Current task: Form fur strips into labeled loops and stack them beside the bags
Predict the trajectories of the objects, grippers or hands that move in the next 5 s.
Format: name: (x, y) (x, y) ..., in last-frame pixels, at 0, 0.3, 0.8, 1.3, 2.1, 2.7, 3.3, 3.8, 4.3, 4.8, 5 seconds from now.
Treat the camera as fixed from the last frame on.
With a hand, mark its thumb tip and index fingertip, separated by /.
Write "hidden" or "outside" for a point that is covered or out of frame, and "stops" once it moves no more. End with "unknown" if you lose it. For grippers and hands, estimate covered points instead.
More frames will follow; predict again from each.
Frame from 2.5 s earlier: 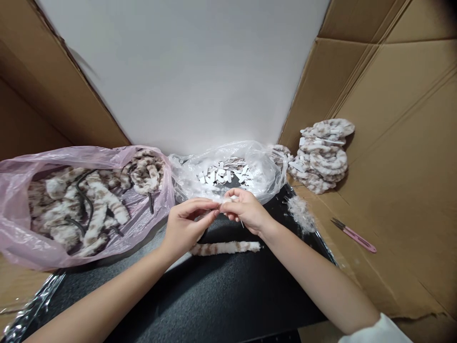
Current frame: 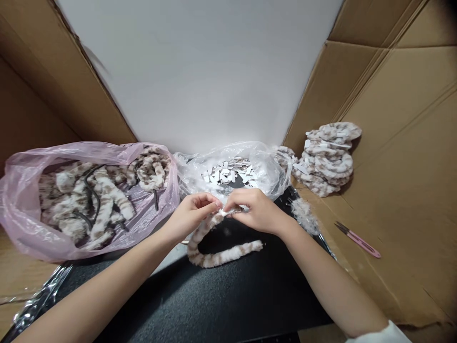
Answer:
white and brown fur strip with label: (202, 260) (201, 263) (204, 265) (202, 275) (199, 272) (204, 261) (210, 263) (234, 223) (235, 208) (229, 238) (238, 249)
left hand: (224, 203)/(219, 209) (223, 206)/(218, 212) (223, 209)/(221, 214) (225, 216)/(221, 221) (223, 211)/(220, 214) (213, 189)/(214, 195) (215, 192)/(217, 192) (203, 181)/(207, 178) (184, 177)/(178, 191) (224, 221)/(224, 208) (230, 236)/(243, 229)
right hand: (229, 214)/(225, 216) (228, 216)/(223, 221) (222, 214)/(226, 212) (224, 219)/(229, 219) (227, 199)/(230, 203) (221, 204)/(224, 214) (199, 250)/(201, 249) (224, 233)/(238, 233) (253, 217)/(265, 223) (229, 238)/(226, 213) (245, 242)/(246, 232)

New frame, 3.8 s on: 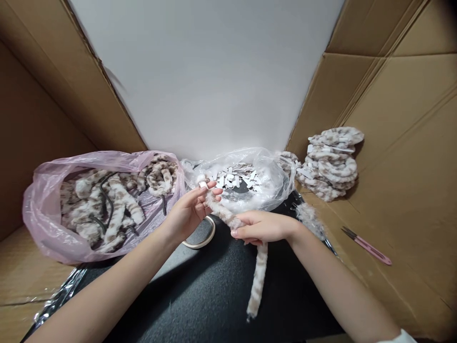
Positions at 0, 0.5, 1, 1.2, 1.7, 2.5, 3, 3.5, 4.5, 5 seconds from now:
white and brown fur strip with label: (239, 227) (241, 212) (235, 242) (244, 252) (268, 260) (263, 271) (261, 275) (262, 275) (263, 279) (263, 279)
pink thread snips: (367, 246) (367, 246) (367, 246) (367, 246) (367, 243) (298, 265) (290, 262) (279, 260) stops
left hand: (209, 186)/(213, 183) (192, 183)/(187, 196) (230, 224)/(230, 212) (236, 239)/(248, 232) (265, 265)/(271, 265) (277, 265)/(275, 248) (277, 268)/(276, 251) stops
right hand: (230, 237)/(244, 237) (258, 221)/(270, 227) (235, 241)/(232, 217) (251, 245)/(251, 236) (352, 242)/(355, 236) (297, 265)/(294, 269) (286, 265)/(286, 270) (278, 262)/(283, 275) stops

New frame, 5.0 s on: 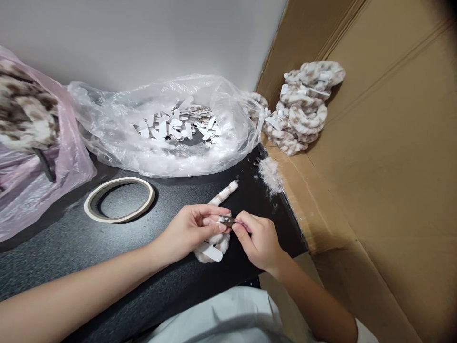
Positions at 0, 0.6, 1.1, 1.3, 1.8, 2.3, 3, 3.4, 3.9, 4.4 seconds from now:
white and brown fur strip with label: (214, 244) (214, 244) (216, 245) (217, 239) (151, 193) (74, 94) (91, 207) (119, 210) (119, 200) (118, 203)
pink thread snips: (234, 223) (234, 224) (290, 194) (309, 189) (329, 203) stops
left hand: (230, 229)/(229, 215) (231, 230)/(230, 215) (228, 221)/(225, 220) (216, 206)/(212, 210) (66, 153)/(134, 124) unknown
right hand: (233, 225)/(236, 232) (234, 226)/(236, 232) (284, 193)/(282, 191) (302, 186)/(304, 190) (212, 187)/(211, 152) (146, 136)/(148, 131) (149, 101)/(163, 132) (123, 140)/(150, 169) (110, 142)/(155, 170) (105, 131)/(140, 164)

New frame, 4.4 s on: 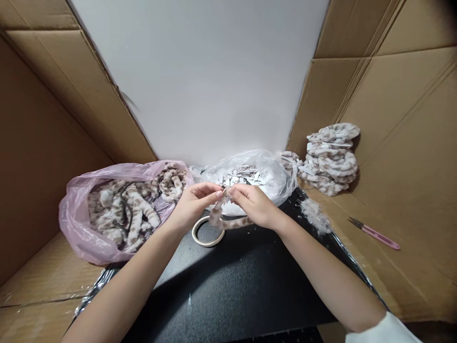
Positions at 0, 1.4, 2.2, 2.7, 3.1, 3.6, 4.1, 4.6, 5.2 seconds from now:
white and brown fur strip with label: (228, 222) (229, 216) (231, 222) (236, 226) (237, 225) (236, 229) (233, 225) (233, 224) (243, 239)
left hand: (225, 194)/(221, 193) (228, 195)/(225, 193) (225, 198)/(231, 196) (218, 206)/(214, 210) (223, 200)/(221, 203) (231, 213)/(232, 221) (233, 202)/(233, 212) (234, 209)/(235, 212) (258, 225)/(254, 230)
right hand: (228, 189)/(236, 203) (236, 184)/(238, 184) (230, 195)/(232, 189) (232, 206)/(237, 210) (233, 207)/(235, 210) (233, 209)/(232, 209) (232, 203)/(232, 203) (232, 201)/(233, 201) (361, 223)/(366, 221)

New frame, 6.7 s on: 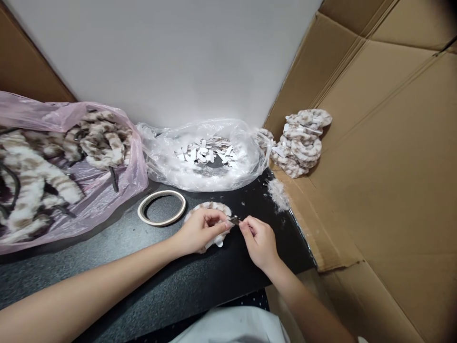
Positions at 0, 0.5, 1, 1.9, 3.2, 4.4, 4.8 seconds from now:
pink thread snips: (242, 224) (244, 224) (243, 225) (243, 230) (249, 238) (251, 238) (258, 239)
left hand: (233, 225)/(230, 231) (234, 225)/(229, 233) (234, 227)/(228, 234) (237, 232)/(230, 239) (243, 236)/(238, 246) (243, 236)/(235, 250) (241, 232)/(237, 243)
right hand: (240, 222)/(245, 237) (241, 222)/(246, 238) (240, 222)/(245, 238) (242, 229)/(245, 246) (250, 234)/(251, 257) (252, 235)/(250, 256) (261, 237)/(254, 249)

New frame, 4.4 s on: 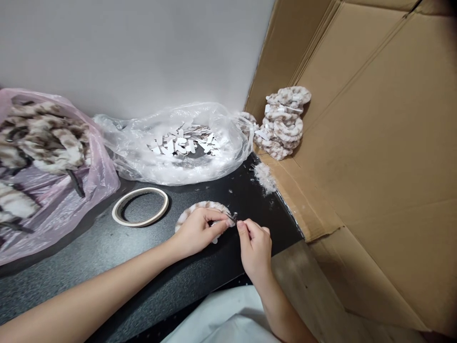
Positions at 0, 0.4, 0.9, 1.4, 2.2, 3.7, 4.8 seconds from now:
white and brown fur strip with label: (205, 213) (204, 212) (196, 210) (186, 206) (193, 198) (190, 196) (150, 187)
pink thread snips: (239, 224) (246, 223) (305, 188) stops
left hand: (232, 223)/(225, 237) (229, 220)/(227, 231) (220, 207)/(211, 225) (207, 200)/(201, 217) (205, 197)/(209, 204) (209, 202)/(213, 209) (151, 153)/(153, 162)
right hand: (240, 221)/(241, 240) (250, 221)/(245, 233) (300, 184)/(301, 189) (180, 150)/(176, 146) (188, 156)/(185, 157) unknown

